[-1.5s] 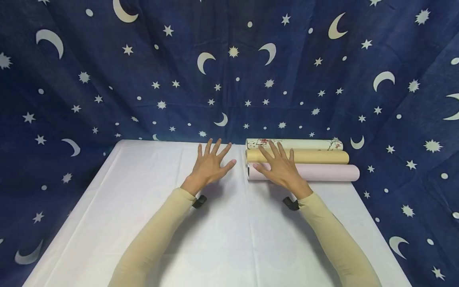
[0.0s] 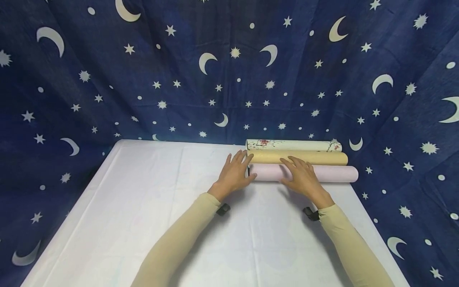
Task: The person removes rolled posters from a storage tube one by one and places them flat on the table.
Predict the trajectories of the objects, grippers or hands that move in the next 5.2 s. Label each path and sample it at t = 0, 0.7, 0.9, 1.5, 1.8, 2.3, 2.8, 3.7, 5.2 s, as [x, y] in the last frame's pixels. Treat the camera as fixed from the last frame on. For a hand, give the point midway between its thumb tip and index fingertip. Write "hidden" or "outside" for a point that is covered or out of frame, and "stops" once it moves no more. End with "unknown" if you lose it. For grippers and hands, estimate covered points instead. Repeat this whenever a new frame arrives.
pink storage tube: [303, 173] [303, 173] [302, 173] [302, 173] [303, 176] [302, 176] [298, 175] [281, 180] [251, 188]
left hand: [256, 164] [269, 170] [272, 171] [274, 173] [273, 173] [270, 172] [261, 174] [240, 181] [208, 184]
right hand: [283, 170] [292, 173] [296, 174] [300, 175] [303, 176] [306, 176] [300, 176] [280, 182] [251, 187]

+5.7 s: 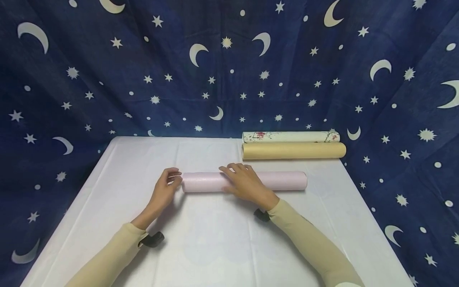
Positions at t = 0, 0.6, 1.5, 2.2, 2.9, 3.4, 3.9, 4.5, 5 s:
glossy photo poster: hidden hidden hidden [179, 184] [175, 184] [172, 184] [167, 185] [163, 185] [161, 185]
left hand: [180, 175] [183, 180] [184, 179] [178, 180] [168, 180] [162, 180] [153, 180] [142, 180] [137, 180]
right hand: [222, 179] [211, 181] [211, 182] stops

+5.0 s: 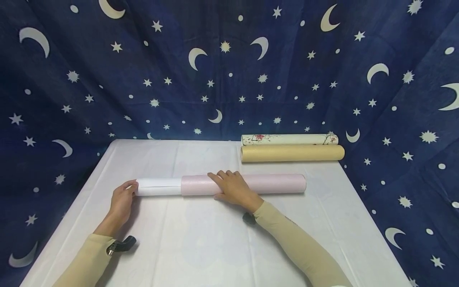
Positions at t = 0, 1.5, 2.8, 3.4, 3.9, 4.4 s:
pink storage tube: [243, 184] [247, 181] [258, 181] [262, 180] [265, 179] [259, 182]
glossy photo poster: [160, 187] [158, 183] [158, 180] [157, 180] [151, 178] [150, 170]
left hand: [136, 182] [126, 179] [115, 176] [111, 176] [99, 178] [98, 173]
right hand: [212, 186] [216, 182] [228, 181] [232, 180] [235, 178] [229, 183]

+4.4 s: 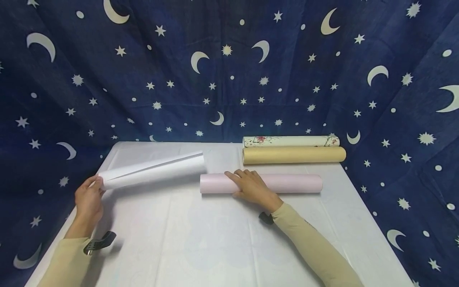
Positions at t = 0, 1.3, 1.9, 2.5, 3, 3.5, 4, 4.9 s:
pink storage tube: [261, 183] [247, 183] stops
glossy photo poster: [153, 171] [187, 163] [210, 160] [229, 158] [233, 167] [233, 175] [230, 164] [227, 140]
left hand: [101, 175] [133, 160] [158, 151] [188, 142] [194, 142] [191, 142] [188, 136] [209, 143]
right hand: [231, 185] [253, 166] [259, 158] [252, 161] [256, 165] [259, 166] [259, 161] [257, 148]

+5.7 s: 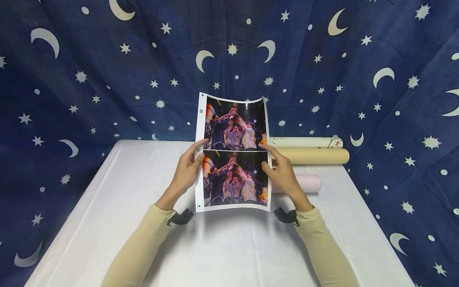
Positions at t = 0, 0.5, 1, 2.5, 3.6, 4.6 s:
glossy photo poster: [235, 151] [234, 156] [236, 159] [209, 161] [159, 160] [146, 164]
left hand: [207, 146] [204, 155] [206, 160] [176, 158] [128, 156] [118, 161]
right hand: [262, 154] [263, 159] [267, 163] [240, 160] [191, 158] [174, 162]

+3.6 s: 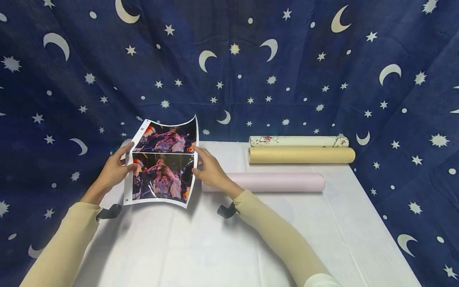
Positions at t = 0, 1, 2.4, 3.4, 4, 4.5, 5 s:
pink storage tube: [263, 182] [263, 182] [263, 182] [263, 182] [256, 179] [262, 179] [280, 175]
glossy photo poster: [164, 159] [151, 162] [149, 167] [145, 167] stops
left hand: [134, 154] [125, 160] [143, 142] [204, 171] [210, 180] [216, 179] [233, 175]
right hand: [194, 157] [178, 160] [198, 152] [240, 176] [247, 182] [253, 181] [272, 178]

